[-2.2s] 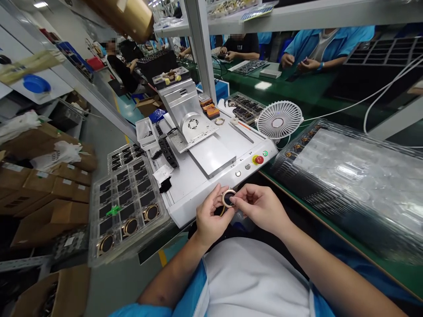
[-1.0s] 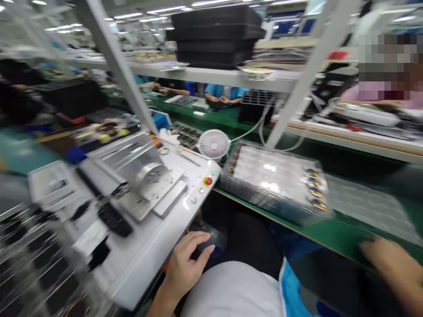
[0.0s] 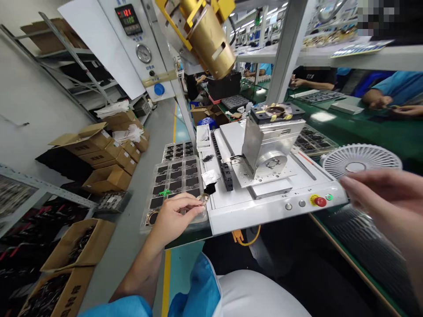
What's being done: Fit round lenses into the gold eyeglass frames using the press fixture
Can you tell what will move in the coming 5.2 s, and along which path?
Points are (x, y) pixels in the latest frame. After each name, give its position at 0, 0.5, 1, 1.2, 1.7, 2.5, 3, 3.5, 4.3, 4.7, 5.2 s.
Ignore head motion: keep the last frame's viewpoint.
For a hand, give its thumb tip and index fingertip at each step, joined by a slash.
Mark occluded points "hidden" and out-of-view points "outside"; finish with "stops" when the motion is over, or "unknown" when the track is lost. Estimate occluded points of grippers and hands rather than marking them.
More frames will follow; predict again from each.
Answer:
gold round frame: (276, 111) (269, 108) (336, 160) (330, 205) (310, 212) (295, 250) (290, 250) (316, 288) (270, 251) (267, 251) (294, 271)
gold round frame: (201, 201) (236, 143) (274, 109) (275, 108) (281, 104) hidden hidden hidden hidden hidden hidden
round dark lens with orange tab: outside outside outside outside outside outside outside (346, 249) (291, 229) (272, 212) (319, 235)
left hand: (202, 207)/(203, 207) (232, 155)/(234, 157) (284, 123)/(276, 117) (282, 137)/(275, 117) (262, 208)/(269, 189) (303, 257)/(296, 237) (297, 259)/(287, 237) outside/(320, 250) (272, 260)/(279, 229) (274, 273)/(262, 217) (300, 297)/(302, 245)

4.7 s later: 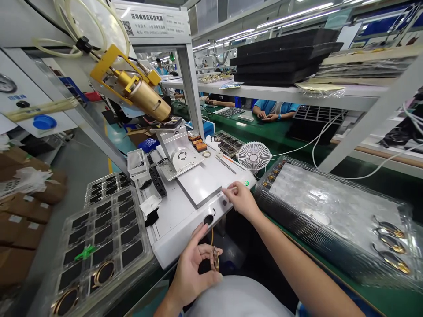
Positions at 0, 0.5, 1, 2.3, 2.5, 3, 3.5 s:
gold round frame: (215, 259) (236, 263) (236, 261) (225, 244) (225, 245) (225, 244) (211, 241)
round dark lens with orange tab: (209, 219) (241, 222) (244, 221) (237, 233) (238, 234) (231, 235) (215, 237)
left hand: (220, 278)/(207, 226) (244, 285)/(235, 236) (239, 276)/(235, 236) (228, 260)/(218, 233) (228, 260)/(218, 233) (227, 257)/(218, 235) (217, 248)/(199, 218)
right hand: (219, 193)/(226, 195) (234, 221)/(233, 226) (236, 223)/(238, 228) (224, 244)/(231, 234) (222, 244)/(231, 234) (219, 241)/(229, 246) (217, 182)/(224, 187)

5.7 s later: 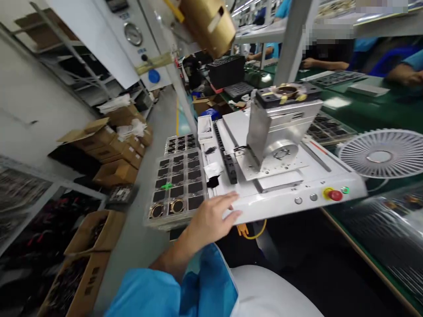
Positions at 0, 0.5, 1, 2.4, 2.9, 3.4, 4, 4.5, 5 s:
gold round frame: (286, 91) (286, 91) (286, 91) (330, 197) (326, 218) (319, 248) (324, 254) (314, 259) (309, 256)
gold round frame: (176, 206) (177, 208) (206, 184) hidden hidden hidden hidden hidden hidden
left hand: (238, 213)/(239, 195) (182, 217)/(180, 207) (202, 193)/(204, 196) unknown

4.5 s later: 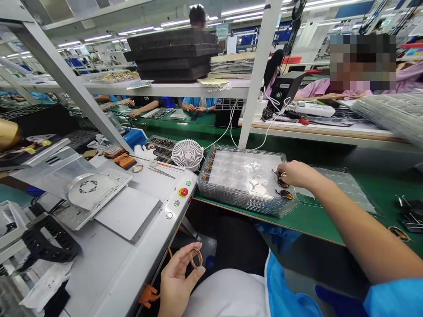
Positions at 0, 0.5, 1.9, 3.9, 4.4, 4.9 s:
gold round frame: (196, 258) (194, 260) (184, 275) (192, 273) (189, 289) (187, 310)
round dark lens with orange tab: (282, 174) (283, 171) (183, 246) (184, 232) (179, 247) (172, 265)
left hand: (200, 262)/(193, 245) (199, 268)/(192, 250) (182, 292)/(184, 249) (200, 283)/(184, 251) unknown
right hand: (286, 176)/(280, 173) (286, 171)/(280, 170) (184, 220)/(190, 220) (178, 230)/(185, 227) unknown

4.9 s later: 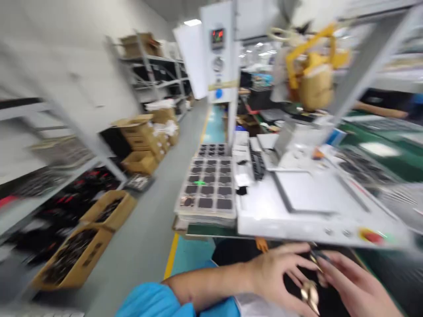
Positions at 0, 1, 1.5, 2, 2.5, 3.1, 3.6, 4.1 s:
gold round frame: (309, 295) (325, 244) (324, 250) (324, 250) (322, 257) (306, 236) (319, 237) (317, 237)
round dark lens with orange tab: (319, 257) (359, 259) (326, 250) (325, 250) (323, 256) (306, 234) (319, 237) (317, 237)
left hand: outside/(323, 267) (326, 260)/(320, 233) (324, 270)/(319, 236) (321, 268)/(313, 235) (320, 275)/(315, 243) (308, 246)/(300, 213) (316, 250)/(311, 211) (317, 250)/(315, 214)
right hand: (320, 261)/(316, 260) (359, 254)/(355, 263) (323, 249)/(343, 258) (322, 248)/(339, 250) (323, 248)/(329, 264) (334, 196)/(343, 210) (330, 237)/(330, 249) (325, 240)/(328, 253)

